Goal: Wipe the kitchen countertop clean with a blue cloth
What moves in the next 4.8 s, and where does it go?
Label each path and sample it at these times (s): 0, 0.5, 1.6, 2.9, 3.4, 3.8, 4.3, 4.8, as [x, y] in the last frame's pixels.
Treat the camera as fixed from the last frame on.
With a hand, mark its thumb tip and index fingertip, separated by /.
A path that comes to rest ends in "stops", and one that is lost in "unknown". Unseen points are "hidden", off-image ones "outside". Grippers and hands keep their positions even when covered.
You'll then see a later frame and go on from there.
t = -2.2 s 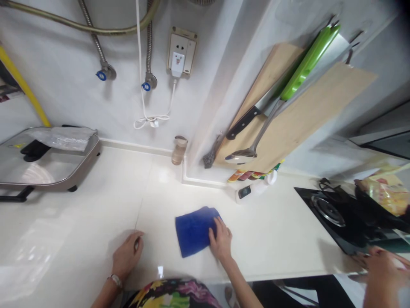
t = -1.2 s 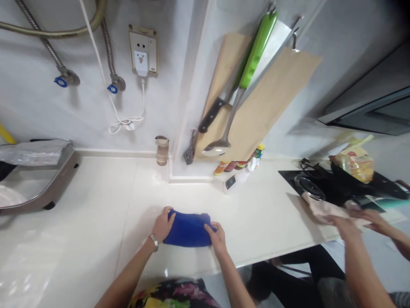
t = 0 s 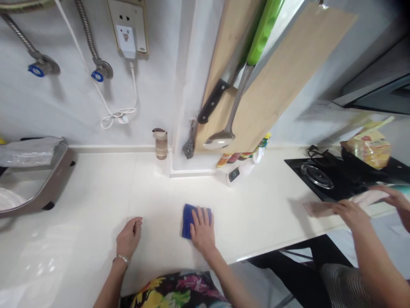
blue cloth: [196, 222] [219, 228] [246, 232] [212, 185] [158, 193] [157, 174] [164, 202] [187, 214]
left hand: [139, 223]/[141, 221] [139, 221]/[140, 219] [171, 199]/[170, 197] [139, 206]/[136, 205] [138, 210]/[138, 208] [138, 214]/[139, 210] [138, 210]/[138, 208] [182, 210]/[183, 205]
right hand: [197, 221]/[197, 210] [216, 229]/[217, 216] [243, 231]/[246, 220] [207, 185]/[211, 178] [152, 196]/[151, 185] [153, 175]/[155, 167] [160, 205]/[159, 193] [217, 225]/[212, 215]

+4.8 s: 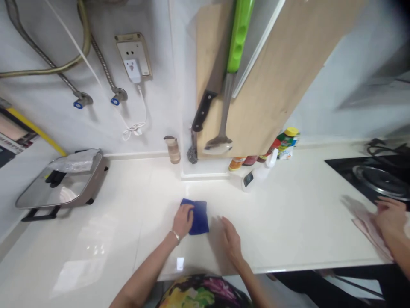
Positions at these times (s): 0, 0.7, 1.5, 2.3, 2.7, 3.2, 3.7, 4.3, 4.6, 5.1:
blue cloth: [195, 216] [166, 209] [169, 174] [171, 222] [211, 253] [208, 267] [152, 276] [144, 256] [190, 252] [217, 255]
left hand: [189, 212]/[192, 207] [176, 209]/[176, 198] [177, 172]/[177, 165] [182, 222]/[181, 209] [228, 259]/[225, 239] [226, 285]/[222, 258] [165, 273]/[162, 253] [159, 250]/[152, 235] [206, 257]/[201, 237] [230, 289]/[235, 258]
right hand: [225, 231]/[221, 219] [228, 245]/[223, 233] [235, 250]/[232, 236] [236, 250]/[234, 236] [245, 253]/[237, 240] [253, 256]/[244, 244] [254, 256]/[244, 244] [252, 254]/[244, 243] stops

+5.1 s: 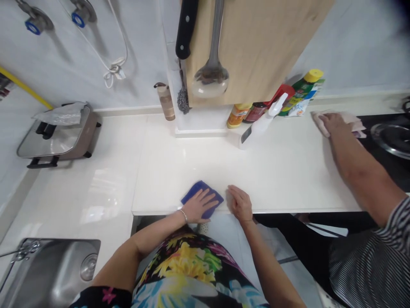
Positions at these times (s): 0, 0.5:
blue cloth: [202, 199] [143, 198]
left hand: [210, 222]/[217, 201] [151, 208]/[156, 192]

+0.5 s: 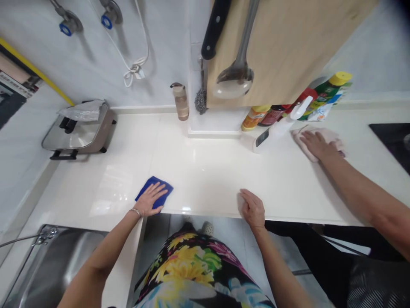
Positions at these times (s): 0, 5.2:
blue cloth: [154, 194] [138, 127]
left hand: [161, 205]/[167, 190] [147, 123]/[142, 118]

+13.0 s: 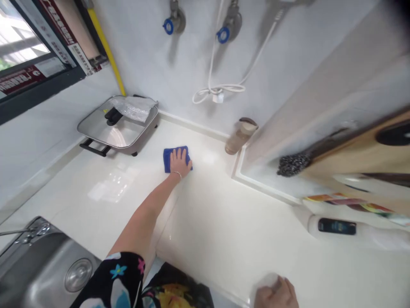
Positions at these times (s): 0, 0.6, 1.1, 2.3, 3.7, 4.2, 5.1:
blue cloth: [177, 159] [224, 228] [228, 240] [178, 221] [255, 276] [253, 268] [275, 253]
left hand: [190, 162]/[184, 150] [243, 244]/[241, 220] [128, 294]/[119, 274] outside/[106, 305] unknown
right hand: [267, 287]/[284, 276] [270, 292]/[283, 279] [225, 245]/[225, 228] [170, 221]/[171, 205] [260, 284]/[259, 263] [244, 269]/[251, 255] [264, 247]/[276, 239]

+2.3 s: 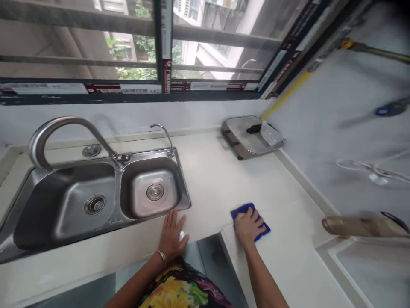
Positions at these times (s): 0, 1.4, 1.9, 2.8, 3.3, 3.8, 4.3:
blue cloth: [250, 222] outside outside outside outside outside [288, 255]
right hand: [243, 216]/[251, 207] outside outside outside outside outside [275, 243]/[292, 243]

